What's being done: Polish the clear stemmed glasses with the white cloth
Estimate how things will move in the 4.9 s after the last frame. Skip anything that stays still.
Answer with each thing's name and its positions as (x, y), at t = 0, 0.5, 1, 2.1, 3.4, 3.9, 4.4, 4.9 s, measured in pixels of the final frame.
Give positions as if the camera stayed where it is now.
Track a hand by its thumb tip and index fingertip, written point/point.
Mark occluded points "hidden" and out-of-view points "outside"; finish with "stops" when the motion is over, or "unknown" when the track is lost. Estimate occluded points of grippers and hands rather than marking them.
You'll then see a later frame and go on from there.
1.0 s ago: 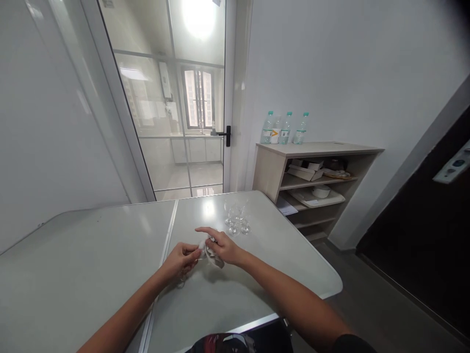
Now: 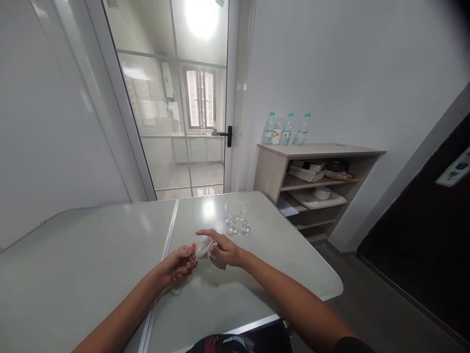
white cloth: (214, 255) (213, 250) (214, 251) (210, 239) (217, 234) (207, 244) stops
clear stemmed glass: (202, 250) (203, 248) (204, 249) (203, 241) (208, 238) (205, 254) (204, 249) (209, 250)
left hand: (196, 244)/(192, 260) (206, 254)/(203, 251) (206, 255)/(203, 251) (201, 249)/(197, 248) (203, 250)/(194, 258) (197, 264)/(193, 262) (197, 258)/(195, 255) (200, 260)/(195, 261)
right hand: (209, 248)/(198, 232) (207, 236)/(202, 223) (208, 234)/(202, 226) (206, 243)/(199, 232) (218, 225)/(214, 218) (215, 251)/(198, 242) (207, 248)/(204, 239) (209, 247)/(203, 240)

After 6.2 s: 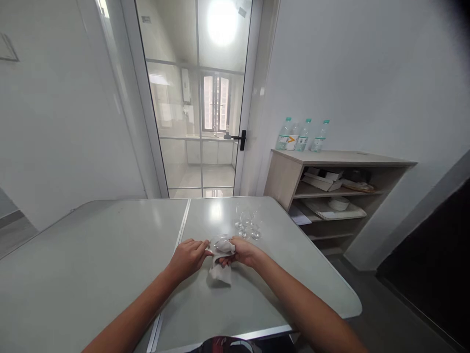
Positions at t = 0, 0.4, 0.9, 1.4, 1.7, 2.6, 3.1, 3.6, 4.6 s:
white cloth: (221, 267) (216, 243) (221, 250) (224, 249) (223, 245) (215, 237) (224, 260) (223, 239) (223, 228)
clear stemmed glass: (221, 247) (220, 257) (218, 250) (221, 248) (219, 247) (221, 252) (220, 242) (219, 241) (217, 236)
left hand: (210, 251)/(209, 246) (212, 265)/(213, 267) (210, 253)/(207, 255) (211, 251)/(209, 254) (210, 251)/(211, 251) (212, 254)/(210, 260) (209, 246)/(206, 251) (207, 243)/(207, 248) (210, 244)/(204, 256)
right hand: (221, 247)/(219, 254) (221, 252)/(215, 250) (222, 248)/(220, 249) (220, 244)/(222, 249) (221, 246)/(220, 244) (222, 246)/(219, 241) (221, 243)/(224, 248) (223, 236)/(222, 241) (225, 248)/(215, 228)

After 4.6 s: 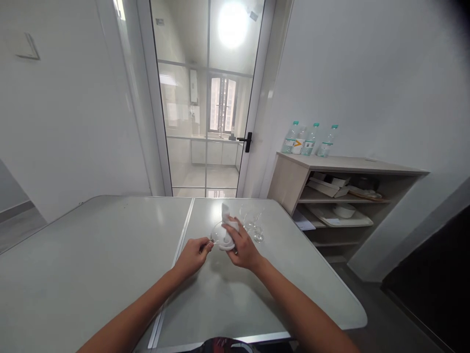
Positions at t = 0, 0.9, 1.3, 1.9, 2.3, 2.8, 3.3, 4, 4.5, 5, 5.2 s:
white cloth: (227, 228) (229, 232) (210, 251) (211, 256) (216, 260) (211, 264) (215, 267) (210, 267) (208, 267) (208, 266) (208, 272)
clear stemmed glass: (220, 236) (218, 237) (213, 237) (213, 232) (205, 240) (204, 249) (203, 250) (200, 248) (198, 248) (197, 249) (199, 252)
left hand: (213, 243)/(206, 255) (216, 244)/(214, 255) (218, 250)/(219, 250) (213, 255)/(221, 249) (204, 239)/(205, 226) (206, 240)/(209, 244) (205, 240)/(209, 246) (205, 238)/(207, 245) (201, 238)/(205, 244) (199, 237)/(201, 242) (203, 240)/(205, 245)
right hand: (227, 249)/(219, 227) (231, 229)/(218, 224) (219, 249)/(214, 223) (217, 253)/(213, 245) (219, 258)/(216, 250) (217, 265)/(210, 255) (211, 262)/(212, 261) (213, 261)/(211, 259) (213, 264)/(211, 261) (215, 266)/(203, 257) (217, 267)/(207, 265)

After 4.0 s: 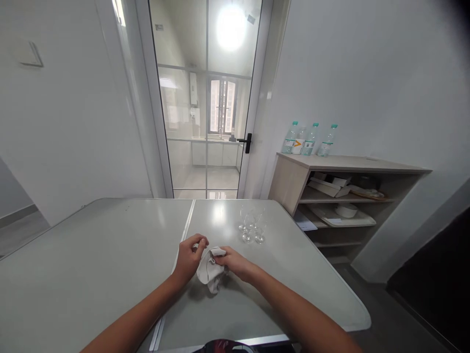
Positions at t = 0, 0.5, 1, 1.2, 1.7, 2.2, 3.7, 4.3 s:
white cloth: (211, 269) (209, 269) (209, 268) (209, 274) (209, 271) (210, 258) (219, 261) (218, 267)
clear stemmed glass: (201, 250) (199, 250) (198, 251) (200, 254) (197, 250) (198, 254) (206, 259) (207, 259)
left hand: (205, 239)/(208, 247) (201, 239)/(206, 246) (200, 238)/(202, 243) (203, 242)/(205, 247) (198, 237)/(202, 243) (193, 242)/(197, 241) (207, 255)/(212, 256) (205, 254)/(211, 255)
right hand: (214, 263)/(212, 261) (214, 266)/(212, 263) (216, 267)/(204, 258) (218, 269)/(208, 267) (214, 268)/(208, 262) (216, 250)/(214, 249) (214, 257)/(216, 254) (212, 261)/(216, 257)

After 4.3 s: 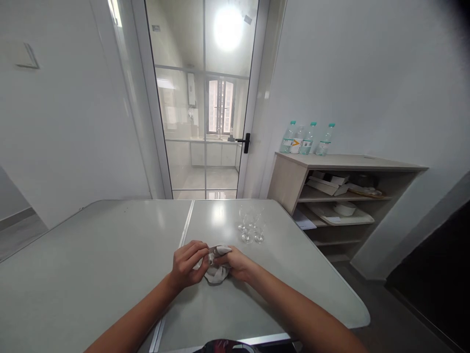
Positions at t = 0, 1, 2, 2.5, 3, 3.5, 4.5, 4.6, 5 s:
white cloth: (217, 267) (217, 266) (213, 257) (203, 289) (202, 293) stops
clear stemmed glass: (206, 259) (206, 261) (199, 246) (228, 233) (253, 228) stops
left hand: (205, 254)/(210, 255) (206, 256)/(211, 256) (195, 238)/(198, 237) (224, 221)/(224, 221) (246, 218)/(246, 201) (260, 218)/(263, 213) unknown
right hand: (212, 261)/(216, 257) (212, 262)/(214, 259) (213, 261)/(208, 250) (205, 286)/(198, 282) (207, 286)/(199, 282) (208, 287)/(202, 280) (211, 291)/(201, 281) stops

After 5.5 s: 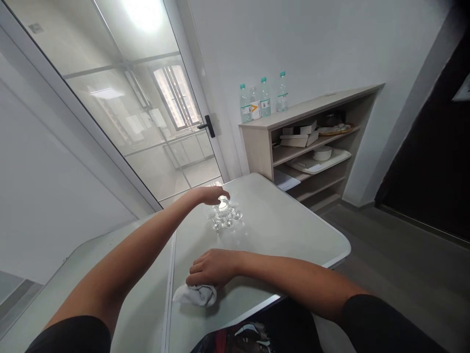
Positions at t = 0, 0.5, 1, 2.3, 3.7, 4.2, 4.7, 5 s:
white cloth: (196, 294) (196, 294) (198, 294) (200, 299) (194, 280) (196, 252) (206, 232) (213, 237)
clear stemmed glass: (223, 207) (222, 208) (222, 208) (128, 254) hidden hidden hidden hidden
clear stemmed glass: hidden hidden hidden (116, 277) (116, 277) (120, 283) (144, 256) (178, 230)
left hand: (217, 203)/(229, 200) (218, 207)/(228, 204) (214, 210)/(223, 208) (123, 255)/(133, 251) (107, 272)/(96, 270) (130, 279)/(119, 280) (137, 248)/(143, 240) (181, 230)/(180, 219)
right hand: (203, 288)/(193, 285) (205, 288)/(194, 287) (204, 288)/(194, 286) (205, 289)/(198, 290) (194, 288)/(178, 272) (193, 250)/(194, 244) (205, 222)/(208, 228) (214, 216)/(212, 221)

